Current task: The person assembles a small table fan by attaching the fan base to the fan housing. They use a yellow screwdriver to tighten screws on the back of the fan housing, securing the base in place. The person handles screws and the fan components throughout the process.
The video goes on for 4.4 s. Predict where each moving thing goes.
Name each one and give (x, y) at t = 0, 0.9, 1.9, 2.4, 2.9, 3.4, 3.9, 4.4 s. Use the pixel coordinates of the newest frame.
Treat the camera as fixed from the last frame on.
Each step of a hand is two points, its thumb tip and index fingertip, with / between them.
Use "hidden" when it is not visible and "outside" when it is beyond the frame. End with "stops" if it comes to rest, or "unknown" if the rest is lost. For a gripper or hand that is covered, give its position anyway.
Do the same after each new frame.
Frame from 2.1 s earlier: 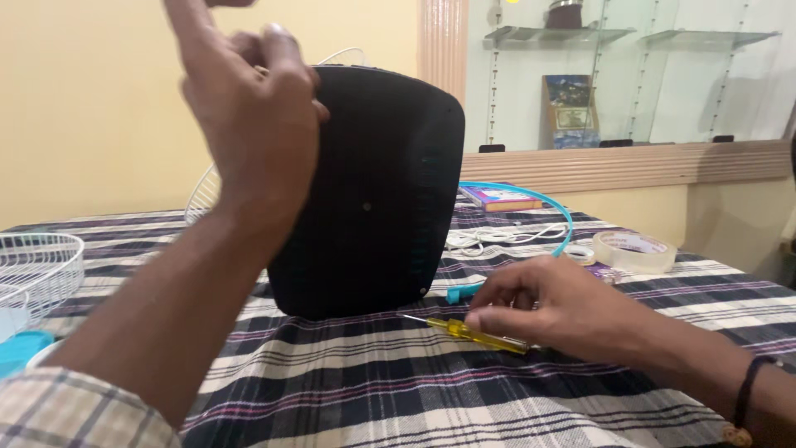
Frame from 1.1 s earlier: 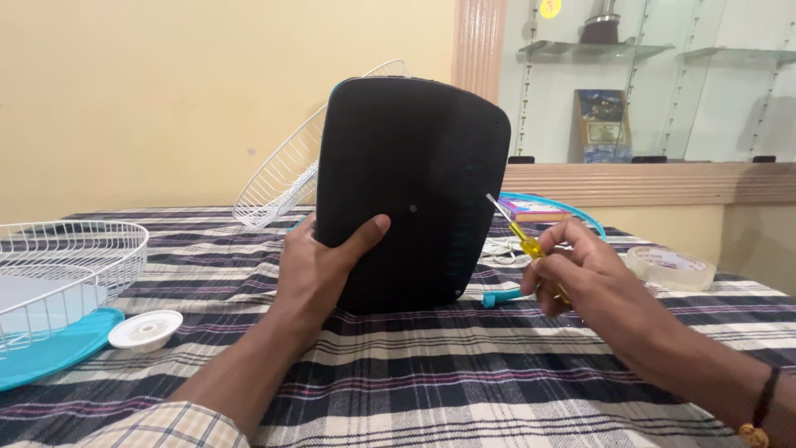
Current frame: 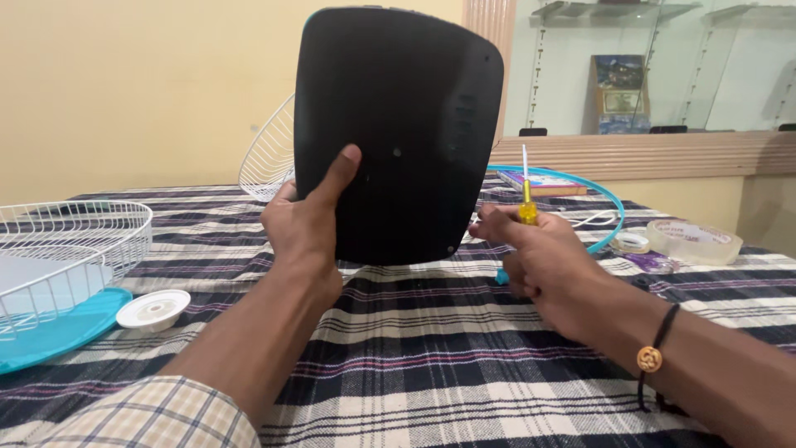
table fan with black base: (396, 143) (420, 148) (404, 108) (388, 84) (393, 84) (393, 75) stops
yellow screwdriver: (527, 210) (506, 211) (497, 178) (516, 191) (494, 202) (499, 209) stops
left hand: (357, 158)/(332, 171) (355, 155)/(321, 192) (404, 180)/(428, 199) (403, 171)/(414, 183) (411, 168)/(416, 176) (413, 164)/(412, 172) (416, 166)/(418, 181) (417, 167)/(418, 180)
right hand: (483, 202)/(486, 229) (467, 202)/(488, 233) (454, 163)/(468, 197) (509, 211)/(505, 179) (505, 196)/(495, 206) (513, 198)/(510, 226) (512, 201)/(508, 229) (513, 197)/(517, 233)

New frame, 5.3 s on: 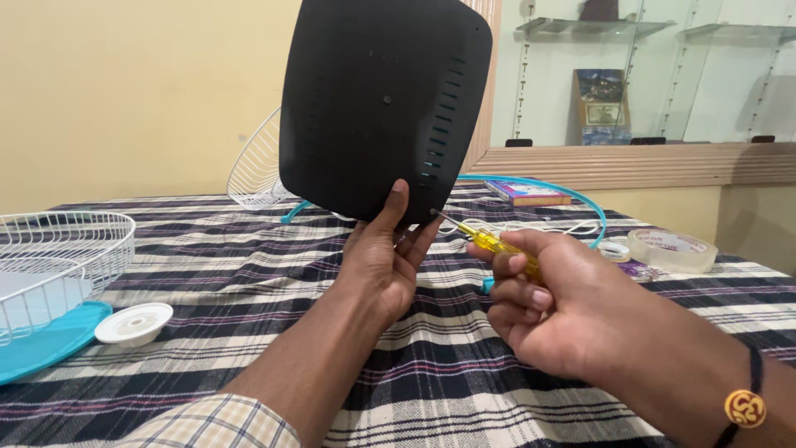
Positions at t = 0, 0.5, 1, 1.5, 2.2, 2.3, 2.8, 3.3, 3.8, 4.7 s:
table fan with black base: (384, 101) (388, 101) (392, 105) (392, 102) (393, 86) (393, 86) (394, 90) (400, 100) (408, 104) (407, 97)
yellow screwdriver: (489, 243) (488, 242) (485, 248) (488, 233) (494, 206) (494, 209) (491, 211) (490, 215) (488, 215) (474, 213)
left hand: (408, 188)/(404, 193) (412, 189)/(410, 200) (414, 193)/(411, 202) (412, 188)/(410, 197) (416, 176)/(417, 184) (416, 178)/(416, 185) (418, 181)/(420, 192) (424, 191)/(421, 198) (432, 197)/(432, 208) (427, 186)/(431, 198)
right hand: (513, 236)/(497, 254) (517, 242)/(497, 260) (506, 260)/(493, 261) (496, 223)/(487, 252) (502, 193)/(500, 232) (501, 197)/(493, 225) (497, 199)/(494, 219) (491, 203)/(492, 233) (480, 210)/(488, 212) (527, 238)/(487, 212)

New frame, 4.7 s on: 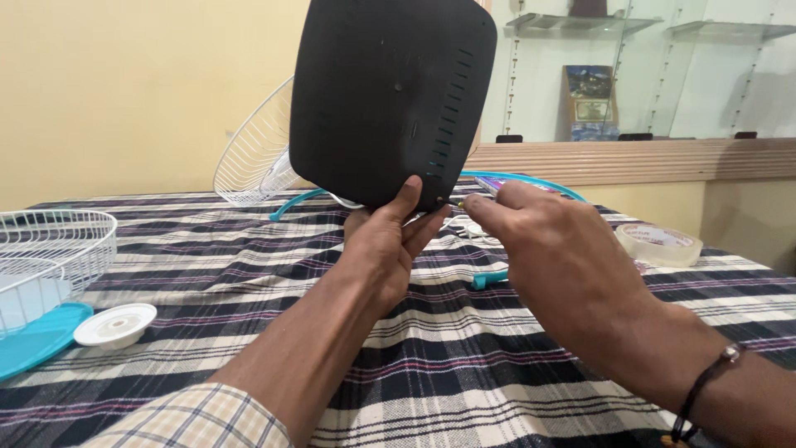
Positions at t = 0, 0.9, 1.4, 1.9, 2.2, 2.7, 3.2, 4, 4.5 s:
yellow screwdriver: (463, 205) (496, 214) (495, 217) (496, 215) (493, 214) (491, 217) (486, 213) (491, 218) (489, 225)
left hand: (416, 180)/(419, 192) (356, 134)/(403, 172) (352, 132)/(401, 172) (359, 133)/(397, 175) (358, 134)/(398, 176) (359, 133)/(397, 175) (403, 167)/(420, 180) (408, 171)/(425, 185) (409, 181)/(422, 187)
right hand: (515, 230)/(475, 204) (517, 199)/(489, 223) (513, 203)/(516, 218) (516, 201)/(515, 219) (511, 201)/(510, 220) (510, 205)/(504, 225) (496, 196)/(501, 228) (502, 204)/(508, 228) (515, 213)/(494, 227)

